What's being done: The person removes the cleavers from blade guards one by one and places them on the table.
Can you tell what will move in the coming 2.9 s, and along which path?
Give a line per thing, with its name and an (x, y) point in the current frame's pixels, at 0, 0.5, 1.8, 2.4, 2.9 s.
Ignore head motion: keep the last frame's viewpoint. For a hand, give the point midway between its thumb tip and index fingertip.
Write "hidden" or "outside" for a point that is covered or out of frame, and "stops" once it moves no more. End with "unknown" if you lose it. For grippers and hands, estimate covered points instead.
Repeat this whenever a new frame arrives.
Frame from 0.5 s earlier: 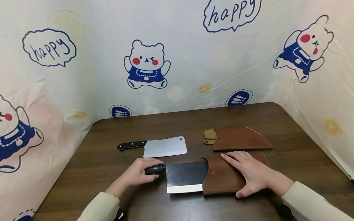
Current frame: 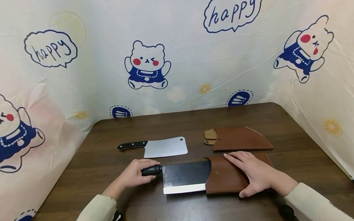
large black-bladed cleaver: (180, 177) (179, 177) (165, 172) (159, 174) (158, 174)
brown leather blade guard: (237, 175) (241, 175) (250, 170) stops
left hand: (151, 171) (150, 171) (136, 169) (131, 170) (131, 170)
right hand: (226, 175) (230, 176) (241, 170) stops

